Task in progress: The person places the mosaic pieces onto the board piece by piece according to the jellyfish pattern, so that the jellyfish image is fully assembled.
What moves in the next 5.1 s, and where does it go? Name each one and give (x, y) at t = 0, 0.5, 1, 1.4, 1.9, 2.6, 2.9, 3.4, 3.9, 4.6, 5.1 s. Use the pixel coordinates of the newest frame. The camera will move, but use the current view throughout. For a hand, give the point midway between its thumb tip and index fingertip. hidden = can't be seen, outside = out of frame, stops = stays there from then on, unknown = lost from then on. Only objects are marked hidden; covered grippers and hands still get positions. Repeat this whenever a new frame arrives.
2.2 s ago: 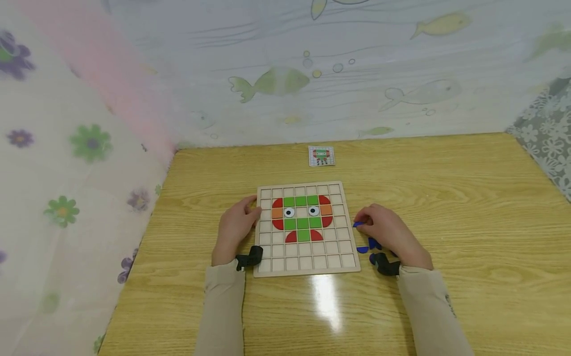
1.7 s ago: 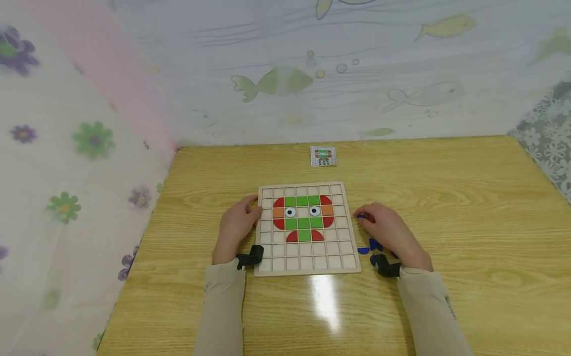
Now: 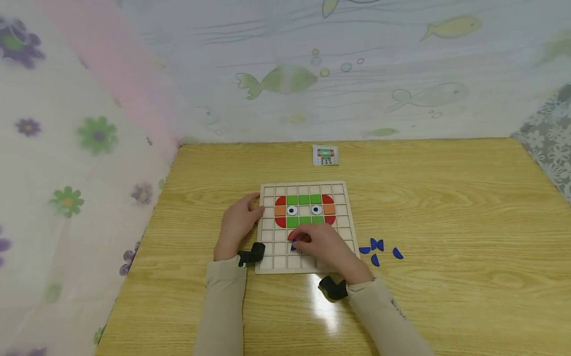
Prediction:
right hand: (289, 243) (287, 245) (288, 249) (288, 248) (305, 235) (354, 223) (373, 228) (384, 246) (386, 251) (390, 252) (389, 247)

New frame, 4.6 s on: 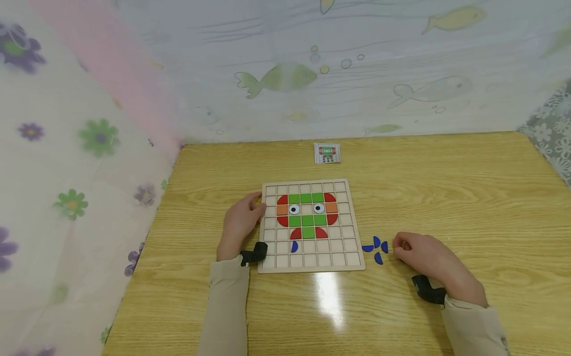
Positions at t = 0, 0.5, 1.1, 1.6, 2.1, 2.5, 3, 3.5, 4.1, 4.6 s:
blue semicircle mosaic piece: (396, 248) (395, 247) (364, 228) (325, 230) (298, 253) (294, 260) stops
right hand: (393, 251) (392, 245) (362, 228) (324, 228) (296, 247) (291, 255) (290, 259) (292, 262) (297, 253) (334, 236)

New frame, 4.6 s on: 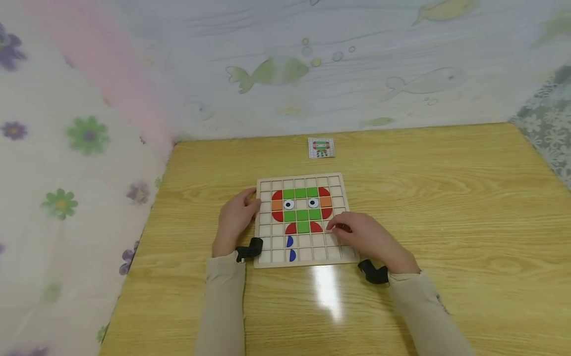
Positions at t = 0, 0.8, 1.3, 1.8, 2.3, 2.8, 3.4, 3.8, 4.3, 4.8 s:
blue semicircle mosaic piece: (377, 239) (377, 239) (378, 236) (373, 228) (368, 220) (363, 213) (339, 220) (316, 233) (306, 239) (306, 239)
right hand: (329, 230) (367, 227) (370, 236) (373, 230) (368, 219) (357, 215) (332, 223) (311, 235) (301, 240) (301, 240)

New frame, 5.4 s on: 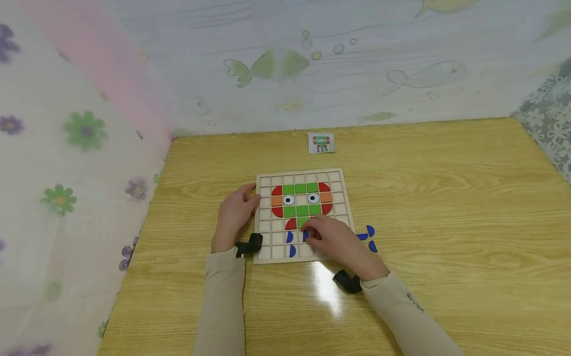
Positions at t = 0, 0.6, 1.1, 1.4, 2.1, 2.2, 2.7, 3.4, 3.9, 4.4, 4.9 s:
blue semicircle mosaic piece: (370, 230) (370, 230) (370, 230) (370, 230) (376, 227) (376, 226) (379, 227) (374, 222) (365, 222) (327, 227) (308, 249)
right hand: (302, 235) (310, 228) (339, 219) (355, 220) (372, 228) (372, 229) (375, 229) (368, 224) (360, 223) (322, 230) (304, 242)

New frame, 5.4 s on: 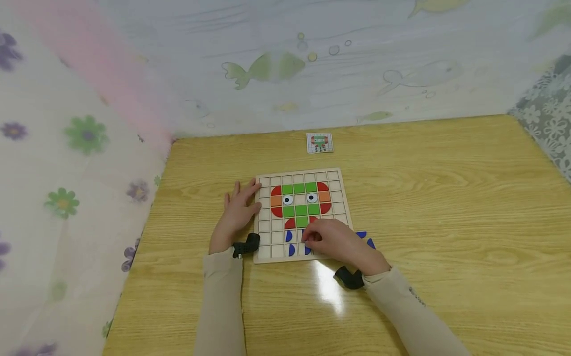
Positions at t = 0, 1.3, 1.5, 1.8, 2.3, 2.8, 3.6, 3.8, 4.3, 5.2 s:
blue semicircle mosaic piece: (370, 243) (370, 243) (370, 243) (370, 243) (370, 243) (370, 241) (371, 236) (371, 238) (363, 231) (332, 225)
right hand: (303, 243) (306, 242) (316, 232) (332, 223) (357, 226) (360, 239) (367, 238) (368, 238) (358, 227) (328, 224)

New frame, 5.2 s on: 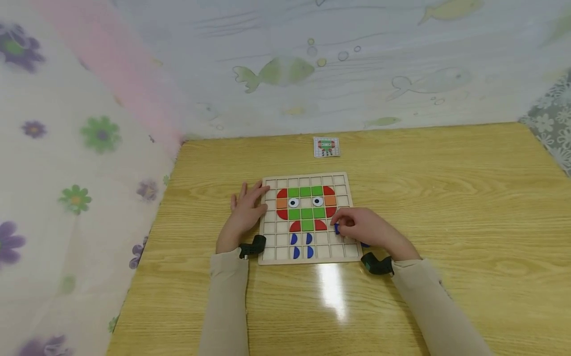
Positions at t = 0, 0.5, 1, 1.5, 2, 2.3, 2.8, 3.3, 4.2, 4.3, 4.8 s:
blue semicircle mosaic piece: (337, 228) (326, 235) stops
blue semicircle mosaic piece: (365, 245) (365, 245) (365, 245) (365, 245) (365, 245) (365, 245) (365, 244) (365, 243) (362, 237) (362, 234) (349, 231)
right hand: (334, 227) (322, 234) (319, 234) (320, 235) (330, 229) (341, 230) (354, 239) (359, 243) (360, 234) (360, 232) (344, 230)

